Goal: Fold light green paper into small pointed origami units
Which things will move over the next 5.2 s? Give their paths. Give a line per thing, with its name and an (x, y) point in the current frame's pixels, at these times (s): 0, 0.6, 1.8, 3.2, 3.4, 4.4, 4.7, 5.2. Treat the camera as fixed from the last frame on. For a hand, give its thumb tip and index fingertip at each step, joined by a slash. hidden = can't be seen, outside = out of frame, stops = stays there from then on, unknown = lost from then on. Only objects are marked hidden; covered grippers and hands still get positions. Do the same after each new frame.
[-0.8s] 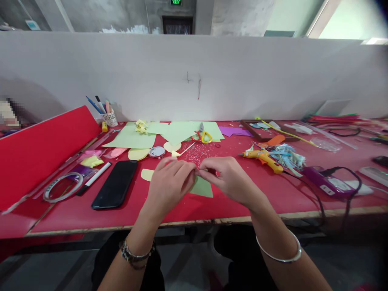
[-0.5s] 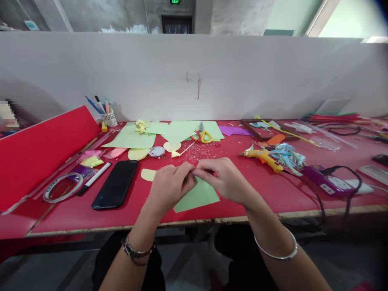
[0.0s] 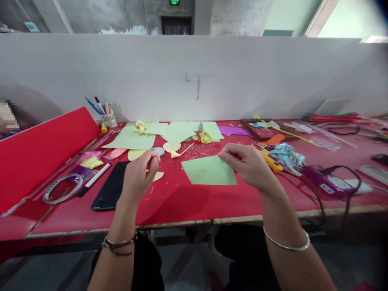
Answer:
light green paper sheet (origami piece): (209, 171) (195, 184) (196, 187) (189, 180) (187, 180) (201, 163) (193, 160) (190, 177)
left hand: (159, 160)/(162, 162) (190, 172)/(184, 181) (189, 173)/(186, 178) (174, 169)/(173, 175) (171, 170)/(170, 176) (163, 163)/(166, 162) (177, 166)/(173, 175) (181, 176)/(166, 185)
right hand: (217, 153)/(227, 164) (196, 169)/(194, 173) (192, 176)/(197, 182) (215, 162)/(213, 167) (211, 159)/(208, 158) (213, 152)/(217, 160) (206, 153)/(206, 151) (198, 162)/(193, 154)

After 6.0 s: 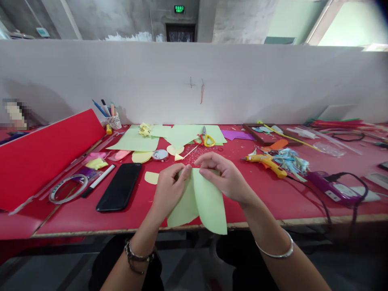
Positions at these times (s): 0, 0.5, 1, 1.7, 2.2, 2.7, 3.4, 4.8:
light green paper sheet (origami piece): (201, 199) (198, 197) (197, 180) (202, 167) (208, 162) (208, 159) (206, 171) (206, 191)
light green paper half-sheet: hidden hidden hidden (176, 177) (178, 169) (175, 157) (166, 168) (165, 165)
left hand: (190, 166)/(187, 180) (182, 163)/(171, 179) (180, 164)/(178, 170) (168, 158)/(167, 165) (169, 159)/(171, 155) (164, 155)/(167, 166) (160, 174)/(169, 167) (198, 199)/(200, 183)
right hand: (200, 170)/(195, 166) (197, 168)/(206, 176) (203, 162)/(210, 171) (208, 153)/(210, 170) (218, 148)/(214, 164) (212, 153)/(207, 166) (214, 172)/(210, 174) (215, 192)/(214, 197)

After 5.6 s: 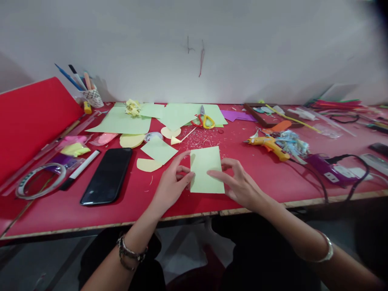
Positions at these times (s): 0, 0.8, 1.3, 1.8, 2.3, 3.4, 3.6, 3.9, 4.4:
light green paper sheet (origami piece): (206, 170) (203, 185) (203, 185) (202, 185) (202, 184) (202, 183) (201, 183) (203, 181) (205, 180)
left hand: (193, 172)/(190, 155) (199, 183)/(202, 173) (203, 192)/(202, 171) (202, 193)/(202, 171) (202, 196)/(202, 170) (196, 208)/(206, 191) (189, 226)/(202, 199) (178, 237)/(202, 200) (177, 237)/(201, 203)
right hand: (225, 180)/(210, 174) (204, 182)/(208, 185) (202, 177)/(207, 180) (202, 175)/(205, 178) (202, 174)/(205, 177) (202, 175)/(204, 177) (201, 175)/(203, 176) (210, 187)/(202, 183) (224, 196)/(209, 193)

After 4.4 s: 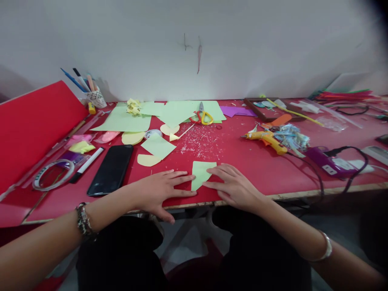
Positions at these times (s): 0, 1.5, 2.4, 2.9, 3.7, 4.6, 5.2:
light green paper sheet (origami piece): (201, 173) (206, 190) (204, 187) (204, 186) (203, 182) (209, 199) (195, 184)
left hand: (173, 224)/(196, 194) (194, 207)/(200, 195) (197, 197)/(198, 195) (196, 193)/(189, 193) (193, 214)/(199, 196) (206, 197)/(202, 200) (182, 189)/(180, 197)
right hand: (218, 188)/(204, 185) (214, 203)/(205, 196) (208, 196)/(205, 194) (204, 191)/(212, 194) (211, 197)/(202, 192) (214, 195)/(208, 197) (239, 164)/(232, 168)

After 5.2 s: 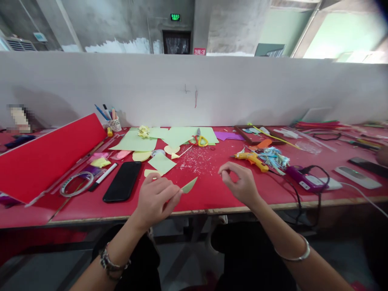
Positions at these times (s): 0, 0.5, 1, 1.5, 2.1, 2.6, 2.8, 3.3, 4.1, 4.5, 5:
light green paper sheet (origami piece): (189, 186) (192, 191) (185, 181) (191, 192) (188, 186) (188, 178) (186, 181) (189, 186) (187, 193) (185, 189) (181, 184)
left hand: (180, 189)/(178, 196) (190, 175)/(187, 179) (176, 169)/(175, 176) (179, 179)/(180, 182) (180, 179)/(181, 183) (181, 176)/(180, 184) (185, 180)/(181, 191) (180, 181)/(177, 188) (186, 177)/(184, 187) (182, 176)/(180, 186) (176, 171)/(176, 169)
right hand: (220, 175)/(216, 178) (192, 178)/(190, 182) (201, 174)/(198, 174) (189, 183)/(190, 190) (192, 179)/(186, 183) (188, 185)/(187, 176) (184, 191)/(184, 181) (195, 177)/(198, 186) (189, 179)/(194, 191) (188, 180)/(193, 192) (196, 174)/(196, 185)

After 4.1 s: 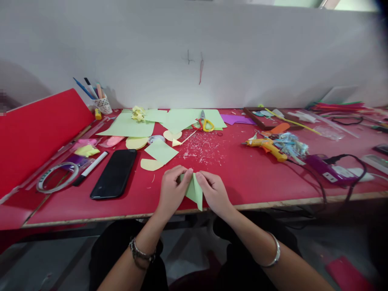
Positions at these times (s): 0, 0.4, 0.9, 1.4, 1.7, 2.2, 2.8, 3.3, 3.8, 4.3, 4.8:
light green paper sheet (origami piece): (194, 190) (190, 185) (185, 178) (182, 171) (178, 168) (174, 172) (180, 175) (194, 172) (189, 159) (190, 167) (195, 164)
narrow light green paper strip: hidden hidden (201, 179) (197, 182) (194, 178) (198, 175) (184, 165) (134, 128) hidden hidden hidden
left hand: (192, 170)/(189, 182) (187, 168)/(185, 180) (179, 162)/(178, 159) (194, 174)/(192, 183) (189, 170)/(185, 188) (185, 171)/(190, 183) (181, 186)/(180, 195) (138, 126)/(138, 129) (198, 170)/(187, 143) (185, 164)/(182, 151) (185, 161)/(183, 150)
right hand: (196, 173)/(203, 188) (194, 173)/(201, 187) (204, 166)/(203, 179) (200, 168)/(201, 181) (194, 172)/(195, 188) (198, 170)/(197, 176) (186, 176)/(189, 181) (198, 165)/(201, 172) (191, 155)/(196, 164) (198, 162)/(205, 166) (206, 168)/(199, 166)

